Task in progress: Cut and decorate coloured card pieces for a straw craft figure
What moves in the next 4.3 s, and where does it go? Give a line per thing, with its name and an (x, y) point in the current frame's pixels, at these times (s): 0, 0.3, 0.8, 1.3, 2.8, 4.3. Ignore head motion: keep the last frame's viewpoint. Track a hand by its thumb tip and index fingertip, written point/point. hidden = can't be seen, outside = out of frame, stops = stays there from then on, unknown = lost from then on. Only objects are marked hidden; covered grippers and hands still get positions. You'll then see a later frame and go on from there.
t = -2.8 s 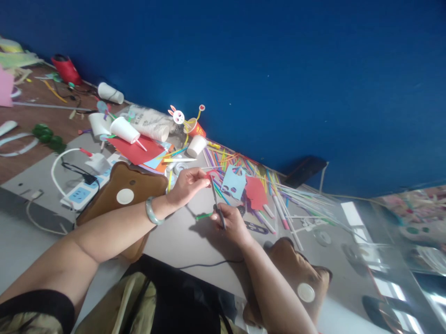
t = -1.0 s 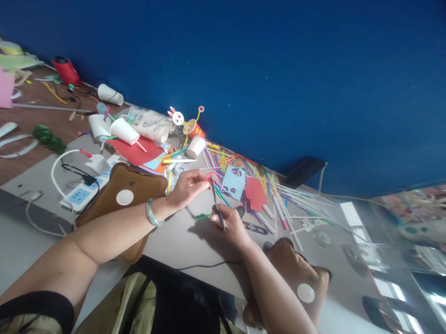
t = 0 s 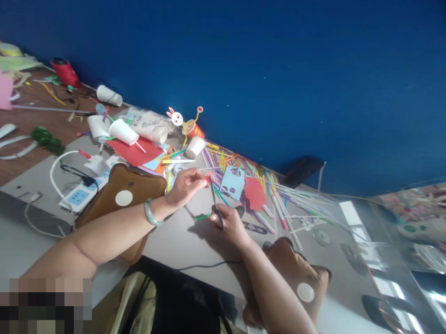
black-handled scissors: (215, 203) (217, 198) (236, 194) (235, 195) (236, 196) (217, 202)
small red card piece: (208, 179) (209, 182) (216, 198) hidden (220, 202) (215, 187)
left hand: (207, 180)/(205, 184) (207, 179)/(204, 183) (213, 198)/(212, 204) (216, 235)/(208, 232) (222, 204)/(219, 207) (215, 185)/(212, 189)
right hand: (208, 215)/(216, 221) (209, 208)/(219, 220) (220, 200)/(220, 204) (221, 200)/(222, 205) (221, 201)/(222, 207) (212, 210)/(214, 220)

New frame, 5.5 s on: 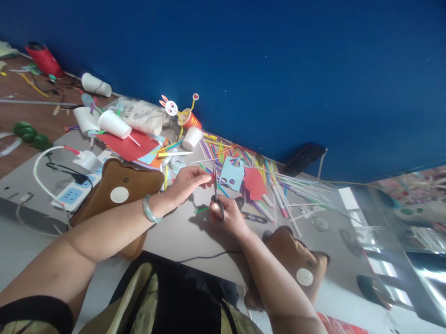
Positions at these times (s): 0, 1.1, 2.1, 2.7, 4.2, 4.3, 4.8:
small red card piece: (213, 179) (212, 178) (211, 176) (210, 177) (208, 174) (207, 174) (204, 173)
left hand: (213, 176)/(211, 181) (211, 177)/(209, 179) (211, 176)/(208, 179) (210, 176)/(208, 178) (210, 174)/(207, 176) (209, 174)/(207, 176) (202, 165)/(205, 175)

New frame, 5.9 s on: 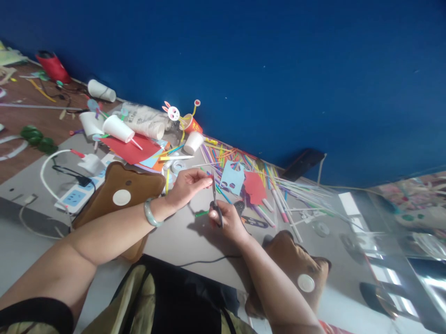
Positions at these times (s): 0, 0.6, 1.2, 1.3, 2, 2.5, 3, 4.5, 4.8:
black-handled scissors: (215, 199) (215, 199) (215, 199) (215, 199) (214, 200) (214, 200) (213, 201) (241, 192) (242, 192)
small red card piece: (212, 178) (211, 179) (209, 179) (209, 179) (207, 179) (205, 178) (205, 179) (214, 198) (219, 197)
left hand: (213, 179)/(209, 183) (210, 178)/(209, 183) (209, 178)/(208, 182) (208, 177)/(207, 181) (207, 176)/(207, 180) (205, 175)/(205, 178) (205, 174)/(204, 178) (214, 191)/(215, 199) (218, 200)/(216, 199)
right hand: (208, 211)/(214, 218) (208, 210)/(214, 220) (207, 210)/(215, 221) (207, 210)/(214, 221) (206, 211)/(213, 221) (206, 211)/(213, 221) (205, 211)/(213, 221) (220, 196)/(228, 196) (222, 195)/(229, 196)

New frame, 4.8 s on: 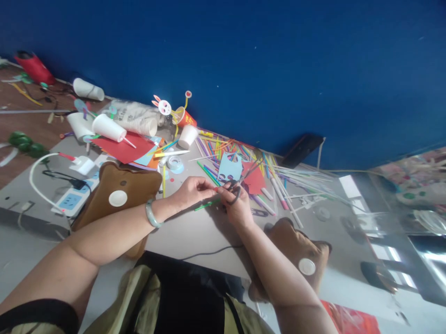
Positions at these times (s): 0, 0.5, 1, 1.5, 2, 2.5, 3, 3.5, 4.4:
black-handled scissors: (239, 183) (239, 182) (237, 182) (240, 183) (238, 183) (236, 184) (239, 185) (222, 187) (215, 195)
small red card piece: (216, 190) (213, 188) (214, 192) (216, 190) (214, 190) (211, 187) (214, 192) (214, 188) (208, 178)
left hand: (216, 193)/(213, 192) (211, 187)/(212, 189) (211, 191)/(209, 194) (215, 189)/(215, 192) (214, 190)/(212, 193) (211, 185)/(210, 188) (213, 191)/(210, 194) (213, 186)/(212, 188) (207, 177)/(205, 178)
right hand: (219, 187)/(226, 188) (219, 187)/(224, 188) (217, 189)/(223, 188) (218, 188)/(226, 187) (216, 190)/(223, 189) (214, 193)/(223, 191) (216, 191)/(225, 189) (211, 197)/(214, 198) (208, 204)/(219, 209)

